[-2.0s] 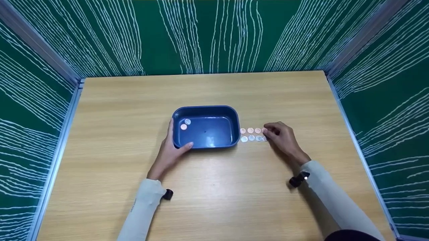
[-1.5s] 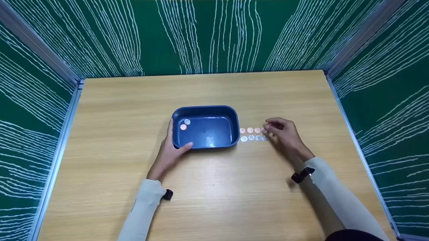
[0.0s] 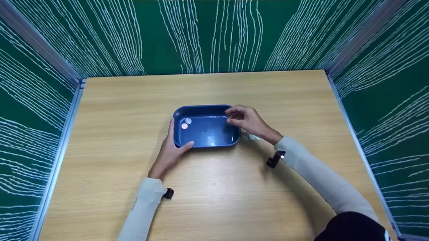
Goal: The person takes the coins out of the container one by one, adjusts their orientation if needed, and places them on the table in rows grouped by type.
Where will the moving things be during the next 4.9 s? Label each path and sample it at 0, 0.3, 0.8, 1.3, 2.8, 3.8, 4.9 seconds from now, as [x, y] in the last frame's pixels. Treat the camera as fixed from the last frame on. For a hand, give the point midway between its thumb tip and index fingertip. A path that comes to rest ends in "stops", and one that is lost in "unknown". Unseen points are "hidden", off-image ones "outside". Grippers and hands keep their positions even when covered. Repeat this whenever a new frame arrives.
right hand: [235, 116] [226, 117] [213, 121] [203, 122] [201, 125] [204, 129] [215, 130]

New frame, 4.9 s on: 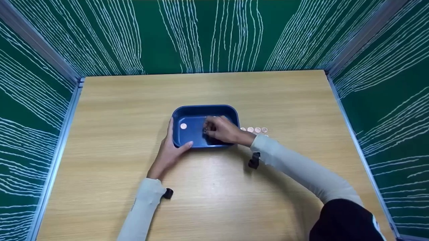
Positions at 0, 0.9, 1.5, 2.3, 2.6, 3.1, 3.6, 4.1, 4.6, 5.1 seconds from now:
silver coin: hidden [220, 129] [230, 126] [255, 126] [264, 128] [271, 133] [273, 137] stops
right hand: [214, 130] [229, 128] [240, 125] [264, 125] [273, 127] [279, 133] [283, 134] stops

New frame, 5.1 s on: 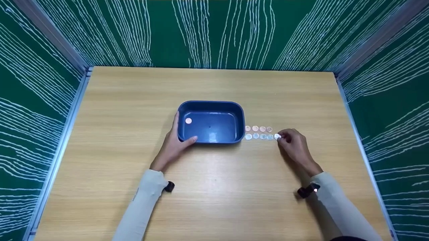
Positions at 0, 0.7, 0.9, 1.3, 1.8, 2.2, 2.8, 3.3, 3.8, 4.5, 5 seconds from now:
right hand: [287, 135] [287, 135] [287, 136] [288, 136] [287, 136] [288, 136] [285, 126] [273, 120] [260, 118] [242, 120] [231, 122]

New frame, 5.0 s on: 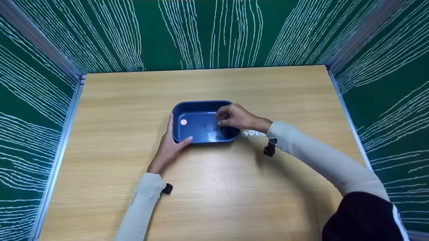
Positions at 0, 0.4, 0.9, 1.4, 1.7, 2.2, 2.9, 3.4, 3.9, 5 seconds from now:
copper coin: [184, 122] [184, 122] [184, 122] [184, 122] [184, 122] [184, 122] [183, 124] hidden hidden [217, 118]
right hand: [225, 120] [219, 121] [211, 118] [204, 119] [201, 119] [196, 120] [192, 123] [193, 122] [202, 120] [226, 117]

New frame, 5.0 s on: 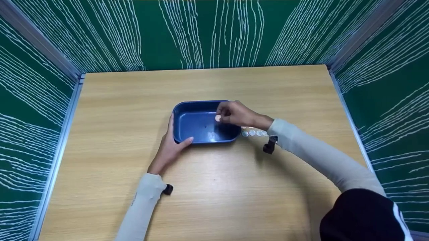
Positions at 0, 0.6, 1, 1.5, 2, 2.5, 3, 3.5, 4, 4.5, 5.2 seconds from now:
copper coin: [218, 118] [231, 114] [240, 111] [251, 111] [261, 115] [268, 120] [272, 124] stops
right hand: [227, 117] [240, 112] [251, 109] [262, 109] [270, 114] [278, 120] [282, 122] stops

